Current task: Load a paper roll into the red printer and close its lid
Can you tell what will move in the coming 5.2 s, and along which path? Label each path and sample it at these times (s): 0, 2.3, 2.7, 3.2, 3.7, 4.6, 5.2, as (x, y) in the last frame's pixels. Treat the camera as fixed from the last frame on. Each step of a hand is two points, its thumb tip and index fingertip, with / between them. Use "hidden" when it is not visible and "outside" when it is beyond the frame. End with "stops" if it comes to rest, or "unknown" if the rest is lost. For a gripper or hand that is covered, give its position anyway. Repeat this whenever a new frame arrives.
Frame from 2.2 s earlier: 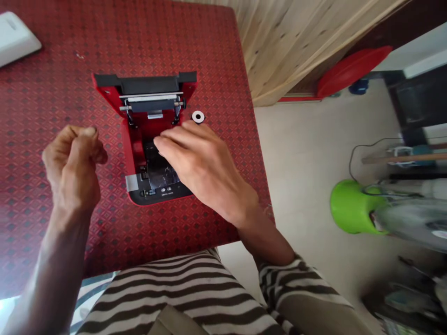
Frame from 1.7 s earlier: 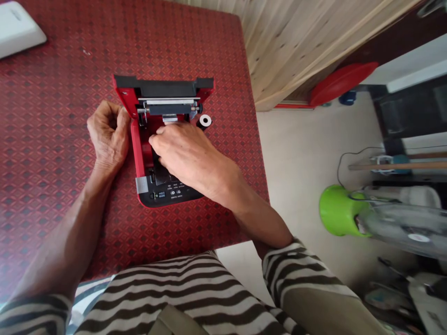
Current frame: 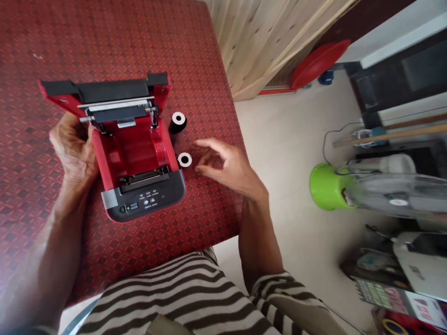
black paper roll with white end: (177, 122) (129, 163) (132, 162) (136, 160) (136, 159) hidden hidden
left hand: (104, 121)/(102, 131) (101, 124)/(103, 131) (100, 122)/(104, 130) (7, 86)/(53, 100) (34, 123)/(89, 105) (145, 223)/(138, 178) (76, 188)/(80, 182)
right hand: (195, 166)/(191, 146) (133, 198)/(130, 185) (155, 191)/(147, 186) (158, 198)/(146, 187) (156, 199)/(146, 189) (157, 199)/(147, 189) (199, 168)/(192, 167)

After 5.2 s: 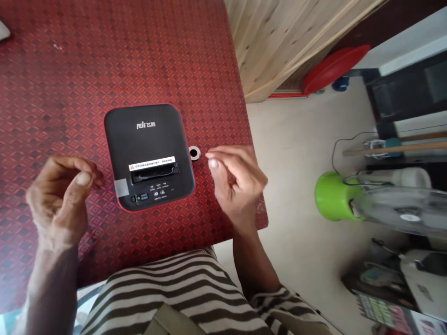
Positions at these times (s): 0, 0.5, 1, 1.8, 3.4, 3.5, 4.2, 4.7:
black paper roll with white end: hidden hidden hidden hidden hidden (145, 155) (208, 100) (189, 121)
left hand: (92, 174)/(95, 168) (123, 186)/(114, 187) (122, 186)/(115, 184) (121, 186)/(114, 184) (114, 130)/(125, 120) (113, 130)/(126, 123) (116, 126)/(125, 126) (117, 129)/(123, 136)
right hand: (211, 163)/(204, 162) (207, 145)/(209, 162) (207, 148)/(205, 162) (215, 162)/(207, 149) unknown

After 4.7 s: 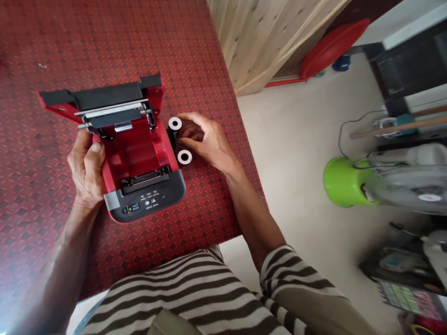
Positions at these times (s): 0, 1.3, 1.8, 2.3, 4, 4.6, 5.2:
black paper roll with white end: (184, 158) (185, 166) (151, 154) (134, 168) (132, 171) (136, 170) (146, 163)
right hand: (179, 142)/(175, 122) (172, 204)/(167, 165) (140, 181)/(153, 159) (144, 170)/(136, 171) (154, 208)/(145, 205) (158, 214)/(152, 213) (160, 218)/(155, 213)

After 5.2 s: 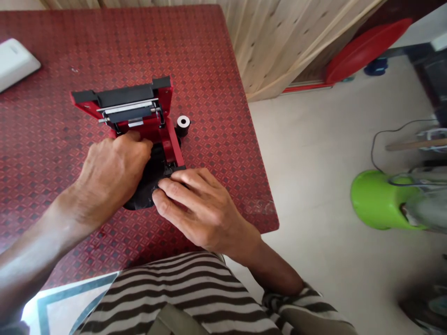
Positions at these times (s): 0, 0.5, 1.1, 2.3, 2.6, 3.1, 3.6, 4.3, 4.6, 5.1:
red and black printer with hinged lid: (145, 151) (145, 151) (143, 156) (140, 160) (148, 159) (148, 160) (147, 153) stops
black paper roll with white end: (154, 154) (155, 155) (146, 156) hidden hidden hidden (146, 155) (144, 157) (135, 155) (193, 151)
left hand: (139, 155)/(143, 160) (154, 154)/(151, 156) (121, 154)/(113, 102) (76, 182)/(90, 164) (118, 187)/(116, 192) (123, 186)/(118, 193) (126, 184)/(116, 194) (105, 143)/(111, 160) (109, 143)/(111, 163) (109, 143)/(110, 164)
right hand: (161, 202)/(157, 198) (162, 201)/(160, 201) (160, 203)/(159, 200) (187, 182)/(183, 175) (189, 160)/(183, 160) (190, 161)/(181, 160) (191, 160)/(181, 159) (139, 149)/(138, 157) (142, 159)/(137, 155) (196, 161)/(191, 148)

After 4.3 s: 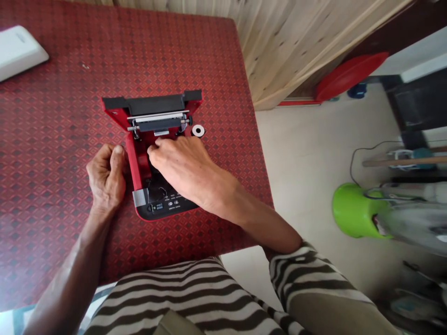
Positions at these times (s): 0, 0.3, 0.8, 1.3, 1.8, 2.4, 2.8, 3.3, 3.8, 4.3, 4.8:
black paper roll with white end: (161, 164) (162, 165) (214, 163) (208, 165) stops
black paper roll with white end: (198, 132) (198, 132) (198, 132) (198, 132) (221, 124) (159, 162) (159, 163) (156, 165) (164, 163) hidden hidden
left hand: (121, 147)/(124, 164) (124, 147)/(123, 167) (125, 147)/(122, 168) (127, 147)/(122, 168) (126, 146)/(124, 167) (123, 148)/(122, 169) (125, 148)/(124, 169) (125, 148)/(123, 169) (83, 125)/(93, 99) (150, 199)/(153, 148) (164, 213)/(162, 165)
right hand: (155, 155)/(151, 162) (162, 167)/(156, 163) (209, 170)/(206, 157) (219, 149)/(216, 137) (212, 139)/(212, 121) (165, 162)/(160, 165) (162, 154)/(160, 159) (170, 182)/(161, 182) (189, 194)/(174, 187) (190, 199)/(178, 190) (182, 194)/(176, 186)

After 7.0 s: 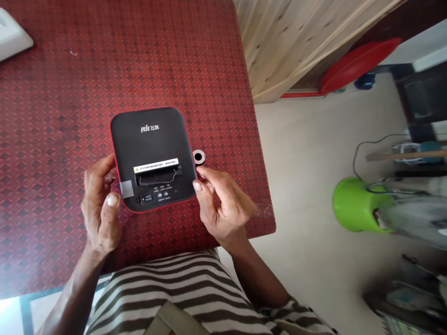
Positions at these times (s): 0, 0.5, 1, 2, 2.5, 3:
right hand: (198, 183)/(195, 173) (196, 187)/(193, 175) (219, 167)/(215, 158) (222, 153)/(213, 151) (161, 150)/(156, 150) (146, 153)/(145, 150)

